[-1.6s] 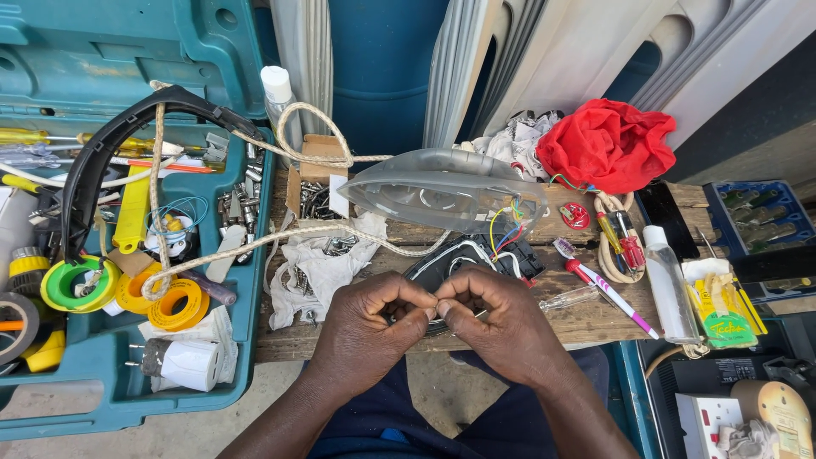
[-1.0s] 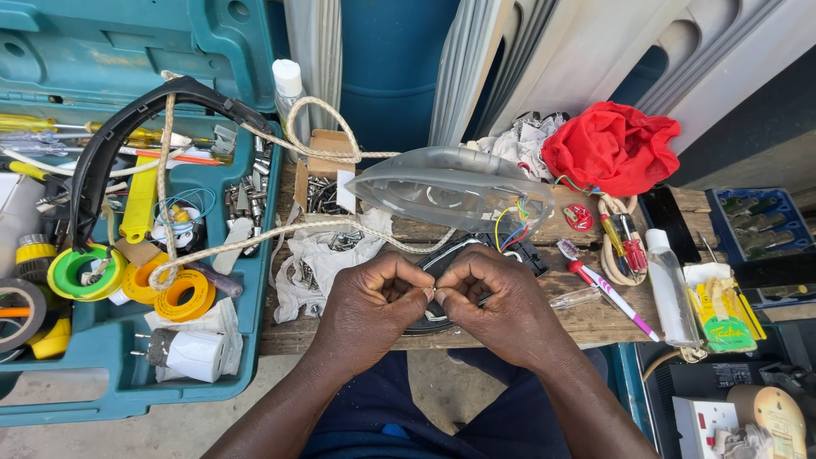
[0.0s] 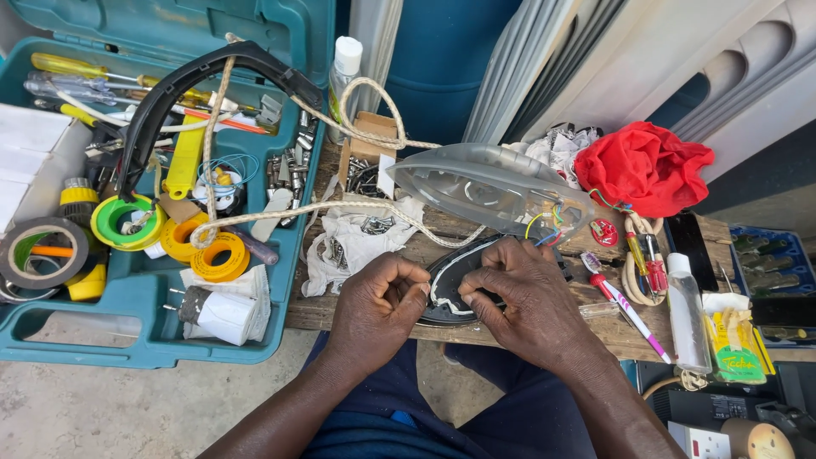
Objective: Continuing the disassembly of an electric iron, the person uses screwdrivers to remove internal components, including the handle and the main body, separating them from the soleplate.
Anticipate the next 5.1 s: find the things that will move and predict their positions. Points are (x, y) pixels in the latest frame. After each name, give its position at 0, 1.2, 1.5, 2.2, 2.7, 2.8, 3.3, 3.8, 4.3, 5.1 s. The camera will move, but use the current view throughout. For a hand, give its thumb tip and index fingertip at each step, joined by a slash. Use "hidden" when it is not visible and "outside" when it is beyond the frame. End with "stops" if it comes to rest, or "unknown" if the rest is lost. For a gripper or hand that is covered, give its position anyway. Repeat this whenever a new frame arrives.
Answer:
small metal screw: hidden hidden hidden hidden hidden hidden hidden (475, 277) (520, 286) (504, 306)
left hand: (422, 286)/(427, 279) (413, 290)/(419, 286) (412, 290)/(418, 285) (411, 291)/(418, 286) (412, 290)/(418, 287) (413, 291)/(418, 286) (414, 291)/(419, 289) (423, 288)/(430, 279) (430, 288)/(432, 281) (432, 272)/(435, 277)
right hand: (468, 292)/(467, 292) (454, 291)/(453, 289) (456, 289)/(455, 288) (457, 289)/(454, 290) (457, 287)/(454, 286) (456, 288)/(454, 288) (461, 289)/(452, 289) (481, 278)/(478, 274) (529, 291)/(527, 289) (510, 305)/(514, 310)

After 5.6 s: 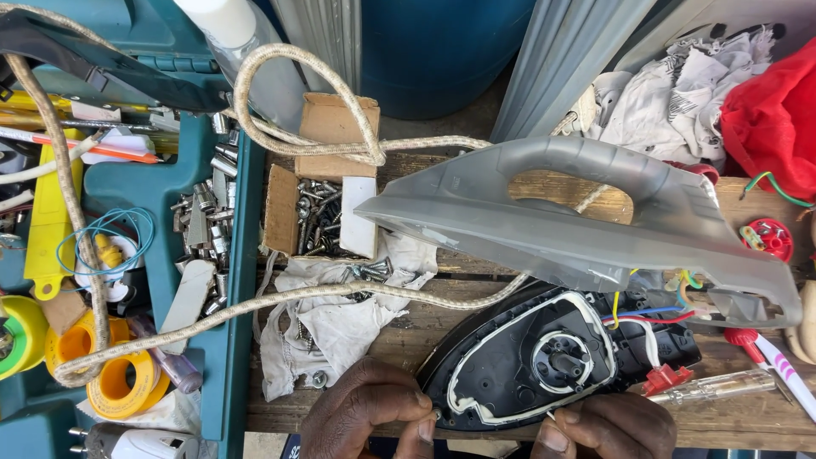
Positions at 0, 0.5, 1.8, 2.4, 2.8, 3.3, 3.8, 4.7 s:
small metal screw: (551, 414) (550, 425) outside outside outside outside outside outside
small metal nut: (436, 413) (437, 437) outside outside outside outside outside outside
left hand: (430, 398)/(431, 409) (424, 435)/(432, 418) outside/(492, 452) outside outside outside outside outside
right hand: (553, 422)/(563, 419) (558, 438)/(566, 424) outside outside outside outside outside outside

